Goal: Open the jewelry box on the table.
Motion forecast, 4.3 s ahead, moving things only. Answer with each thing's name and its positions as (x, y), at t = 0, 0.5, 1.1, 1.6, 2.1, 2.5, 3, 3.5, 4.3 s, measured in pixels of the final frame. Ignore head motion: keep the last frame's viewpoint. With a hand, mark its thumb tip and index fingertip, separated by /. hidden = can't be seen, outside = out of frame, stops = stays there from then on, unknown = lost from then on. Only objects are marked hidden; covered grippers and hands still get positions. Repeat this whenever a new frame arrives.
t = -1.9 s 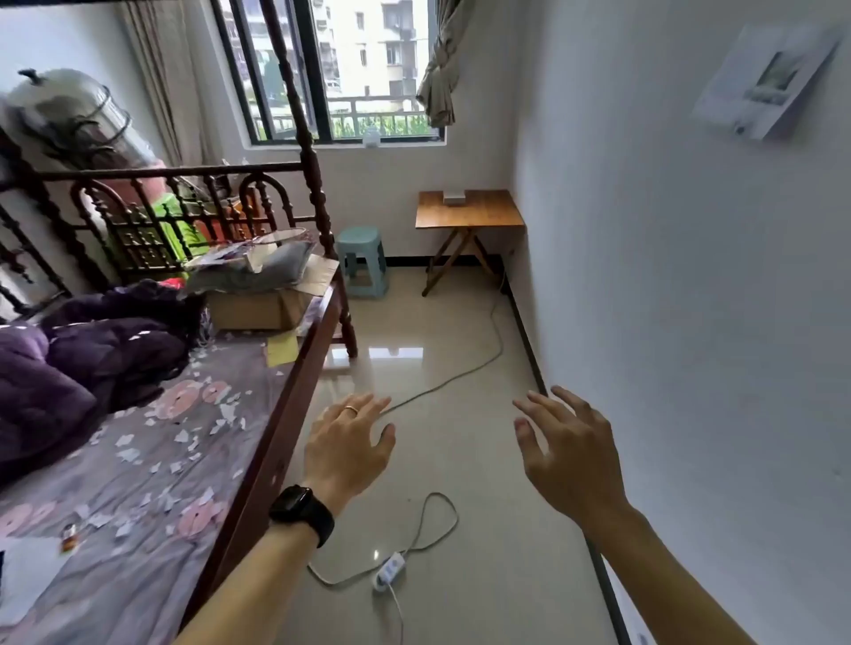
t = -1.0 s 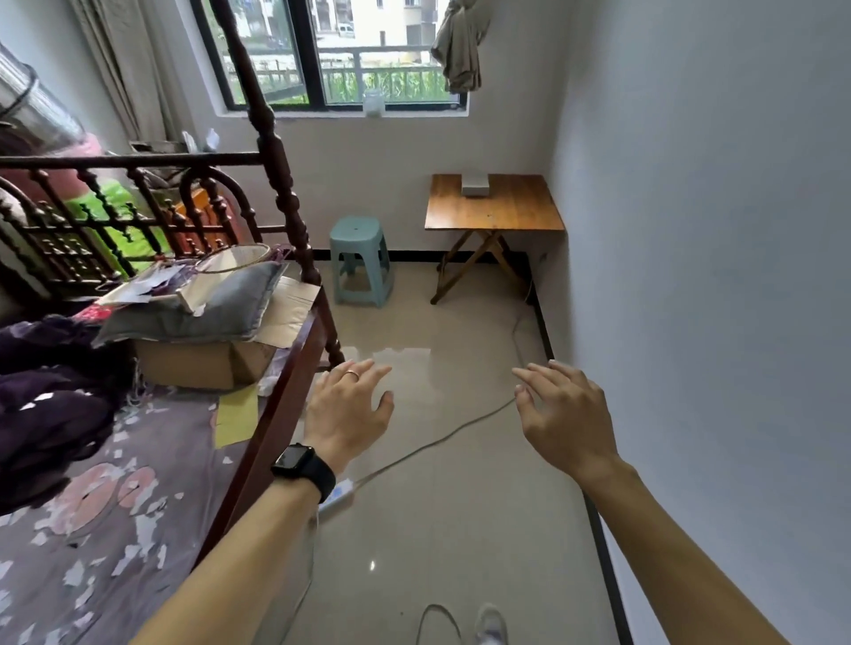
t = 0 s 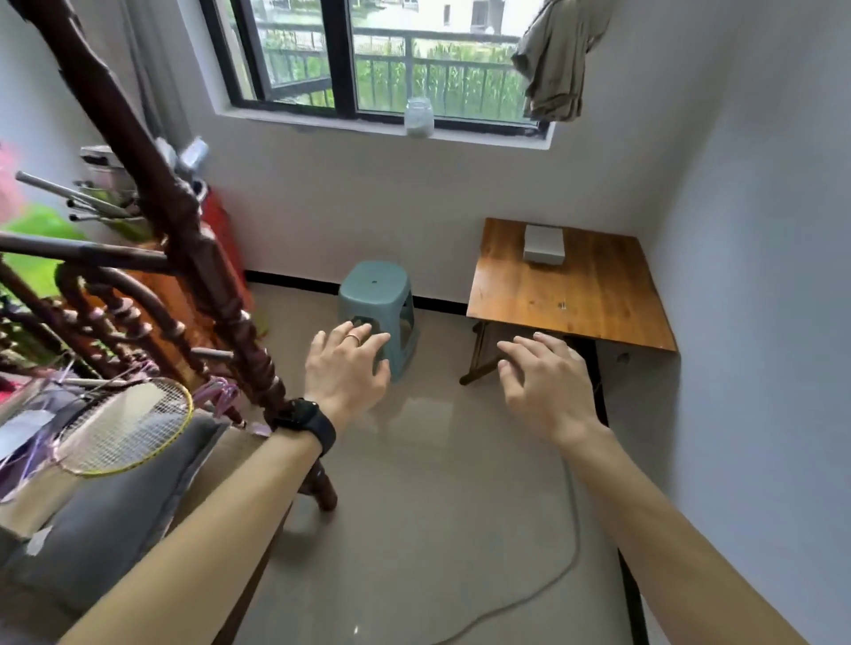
gray jewelry box: (544, 245) (544, 245) (544, 245) (544, 245) (544, 245) (544, 245) (542, 244) (535, 249) (510, 259)
left hand: (386, 359)/(385, 330) (394, 235)/(392, 220) (410, 177)/(411, 168) (478, 182)/(487, 179) (515, 191)/(525, 190) (526, 205)/(536, 207) (529, 230)/(539, 230) (521, 236)/(532, 234) (491, 243)/(509, 243)
right hand: (506, 363)/(501, 345) (466, 239)/(464, 232) (454, 190)/(455, 189) (504, 195)/(509, 198) (529, 206)/(537, 210) (525, 212)/(536, 219) (519, 240)/(535, 242) (514, 249)/(528, 246) (488, 258)/(503, 259)

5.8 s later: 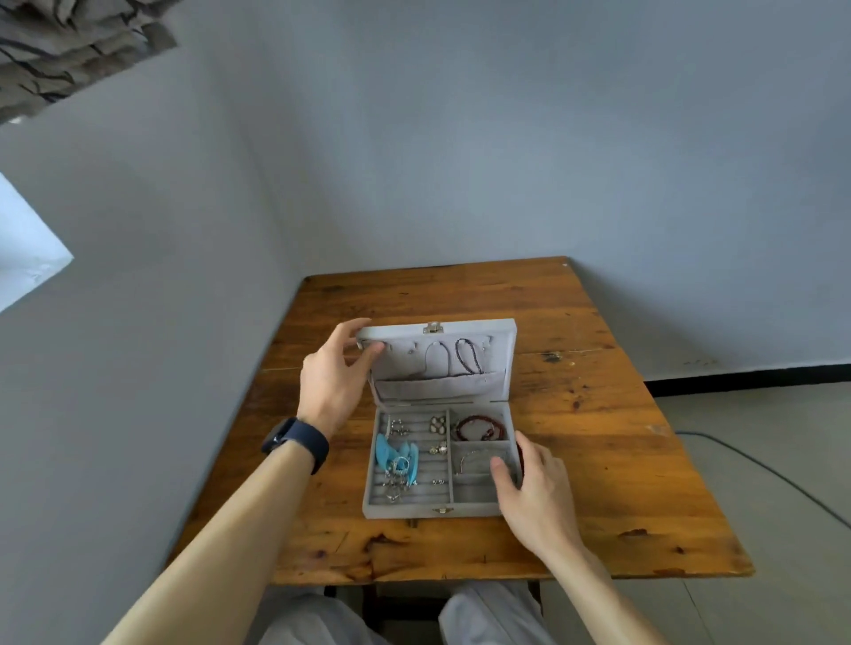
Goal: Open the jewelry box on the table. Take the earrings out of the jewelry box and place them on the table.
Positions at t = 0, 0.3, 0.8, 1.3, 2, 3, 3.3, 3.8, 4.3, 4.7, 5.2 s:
gray jewelry box: (441, 426) (442, 414) (448, 399) (450, 395) (444, 379) stops
turquoise feather earring: (392, 459) (392, 459) (392, 459) (392, 459) (388, 438) (451, 435) (482, 492) (510, 504) (443, 469) (393, 485) (295, 543)
turquoise feather earring: (404, 475) (404, 475) (404, 475) (404, 475) (404, 475) (404, 475) (404, 475) (403, 438) (342, 446) (295, 483) (206, 587)
left hand: (380, 342)/(364, 318) (376, 326)/(360, 307) (385, 327)/(375, 309) (380, 381)/(365, 361) (378, 462)/(369, 429) (406, 466)/(372, 422) (409, 456)/(387, 415) (394, 410)/(396, 412) (337, 387)/(347, 385) (302, 441)/(306, 422) (214, 514)/(217, 491)
right hand: (498, 457)/(519, 426) (510, 434)/(515, 405) (516, 421)/(520, 398) (510, 421)/(517, 399) (423, 439)/(418, 422) (481, 423)/(478, 420) (504, 479)/(502, 476) (508, 493)/(509, 475) (469, 424)/(461, 404) (406, 423)/(405, 408) (311, 484)/(297, 478)

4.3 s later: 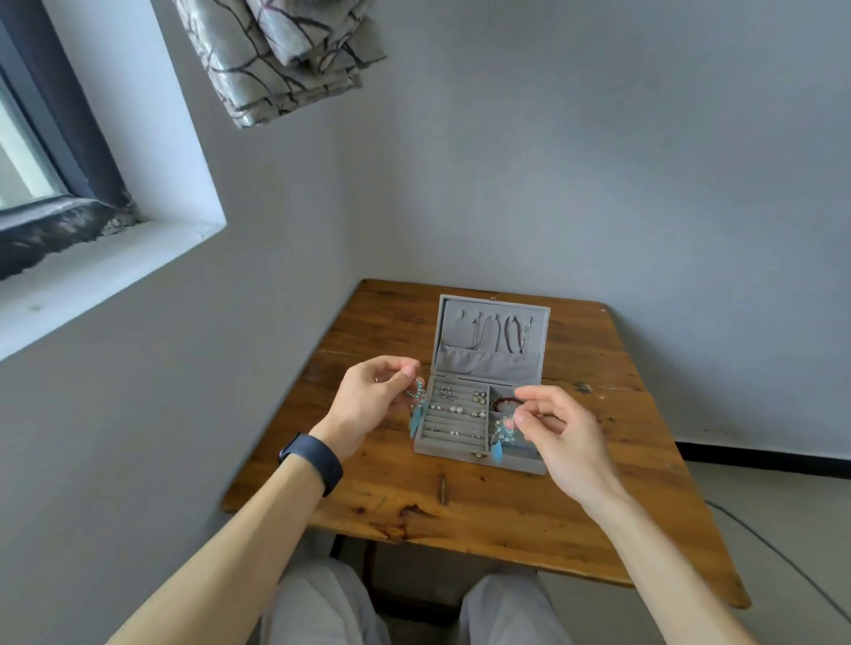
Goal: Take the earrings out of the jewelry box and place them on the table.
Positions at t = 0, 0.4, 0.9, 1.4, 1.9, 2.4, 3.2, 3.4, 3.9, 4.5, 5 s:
turquoise feather earring: (500, 439) (461, 442) (374, 475) (331, 504) (345, 472) (308, 552) (341, 505) (344, 493) (347, 491) (343, 482) (346, 481)
turquoise feather earring: (416, 408) (377, 429) (298, 494) (287, 521) (312, 477) (266, 560) (306, 498) (310, 488) (320, 485) (321, 479) (322, 476)
left hand: (411, 365)/(418, 366) (375, 403)/(379, 389) (295, 447)/(299, 430) (283, 480)/(295, 472) (324, 442)/(329, 423) (277, 523)/(285, 496) (321, 449)/(319, 431) (328, 437)/(330, 425) (313, 467)/(317, 459) (313, 462)/(320, 445) (312, 457)/(318, 443)
right hand: (517, 415)/(514, 396) (465, 404)/(467, 391) (375, 440)/(366, 432) (337, 469)/(329, 461) (348, 441)/(347, 430) (310, 527)/(313, 505) (339, 445)/(341, 437) (347, 434)/(347, 426) (353, 458)/(357, 446) (345, 455)/(349, 444) (351, 461)/(351, 446)

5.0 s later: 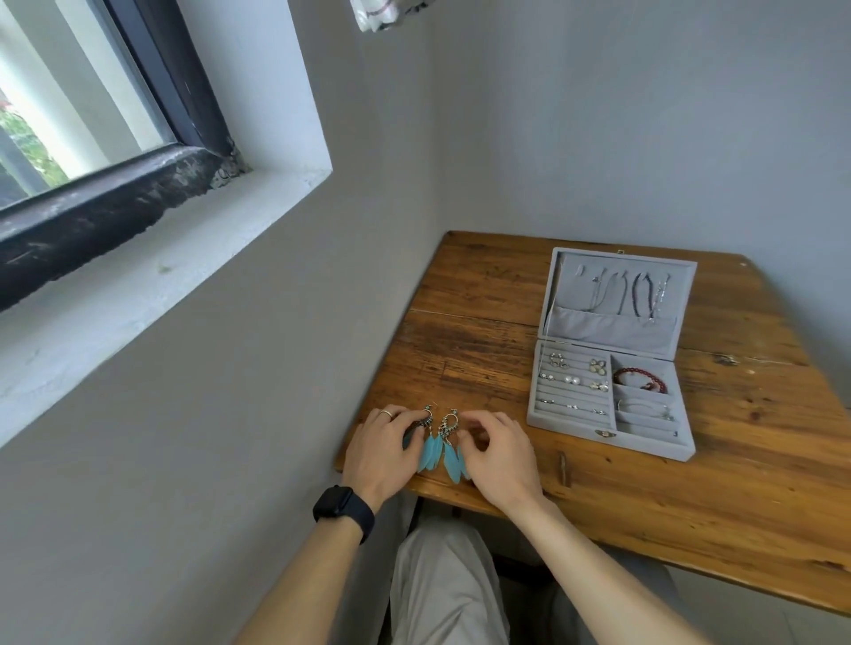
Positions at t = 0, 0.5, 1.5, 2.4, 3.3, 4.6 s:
silver drop earring: (552, 358) (552, 358) hidden (511, 441) (523, 453) (523, 450)
silver drop earring: (561, 360) (561, 360) hidden (562, 439) (535, 456) (540, 456)
left hand: (420, 424)/(424, 410) (491, 418)/(496, 393) (544, 343)/(543, 348) (508, 422)/(511, 426) (527, 428)/(522, 431) (521, 441)/(520, 427)
right hand: (461, 431)/(459, 415) (556, 450)/(549, 426) (565, 349)/(566, 350) (567, 428)/(570, 435) (540, 436)/(544, 439) (564, 472)/(561, 452)

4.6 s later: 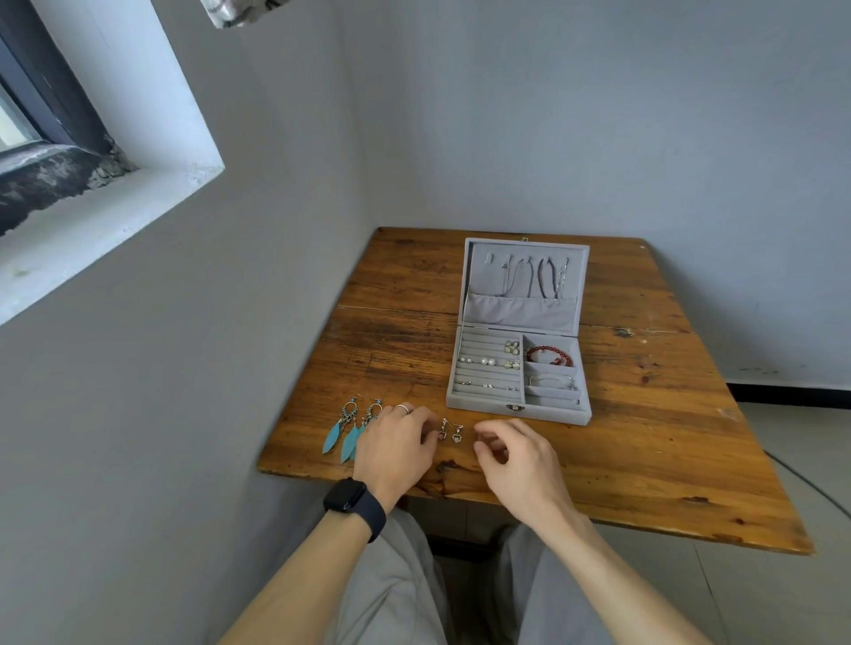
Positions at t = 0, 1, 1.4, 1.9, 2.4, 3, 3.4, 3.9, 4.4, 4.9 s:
gold oval drop earring: (508, 346) hidden hidden hidden hidden (479, 452) (478, 466) (485, 447) stops
gold oval drop earring: (516, 347) hidden hidden (516, 403) (502, 456) (499, 463) (497, 467) (497, 446) stops
left hand: (437, 422)/(437, 409) (505, 331)/(505, 330) (487, 324)/(485, 328) (469, 402)/(477, 401) (487, 422)/(487, 422) (481, 433)/(480, 434) (487, 441)/(485, 442) (492, 420)/(495, 423) (489, 410)/(490, 405) (490, 454)/(490, 445)
right hand: (477, 446)/(474, 428) (517, 342)/(512, 338) (519, 342)/(514, 334) (521, 390)/(519, 387) (501, 443)/(497, 442) (500, 442)/(497, 442) (497, 455)/(493, 453) (498, 430)/(496, 428) (509, 429)/(508, 415) (504, 456)/(503, 440)

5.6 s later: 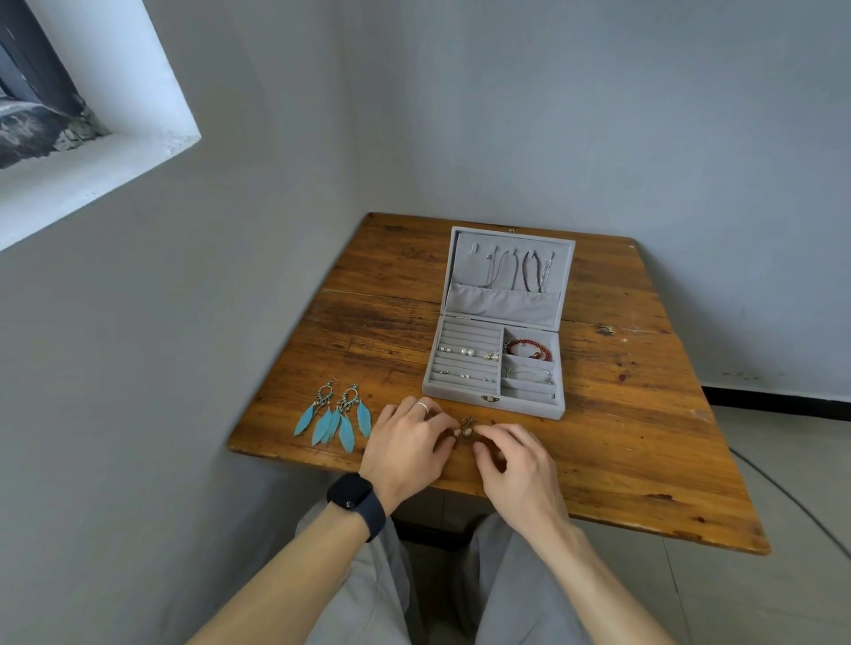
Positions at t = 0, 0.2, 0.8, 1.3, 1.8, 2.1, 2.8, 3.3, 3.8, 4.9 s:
pearl stud earring: (463, 350) (463, 350) (458, 350) (454, 351) (486, 427) (495, 438) (499, 442) stops
pearl stud earring: (471, 352) (471, 352) (480, 352) (488, 352) (518, 440) (512, 446) stops
small gold stud earring: hidden hidden hidden hidden (488, 356) (488, 356) (488, 356) (488, 356) hidden (409, 446)
small gold stud earring: hidden hidden hidden hidden (496, 357) (496, 357) (496, 357) (496, 357) hidden (419, 450)
left hand: (453, 429)/(457, 415) (445, 388)/(449, 370) (462, 342)/(463, 335) (453, 347)/(453, 342) (486, 424)/(485, 411) (497, 431)/(492, 424) (502, 437)/(493, 424) (470, 366)/(469, 349) (484, 343)/(491, 344) (406, 437)/(412, 421)
right hand: (479, 448)/(477, 427) (489, 416)/(488, 397) (473, 357)/(476, 345) (492, 356)/(489, 348) (517, 449)/(516, 439) (511, 452)/(513, 445) (507, 447)/(512, 433) (521, 390)/(517, 376) (495, 349)/(494, 344) (423, 447)/(423, 439)

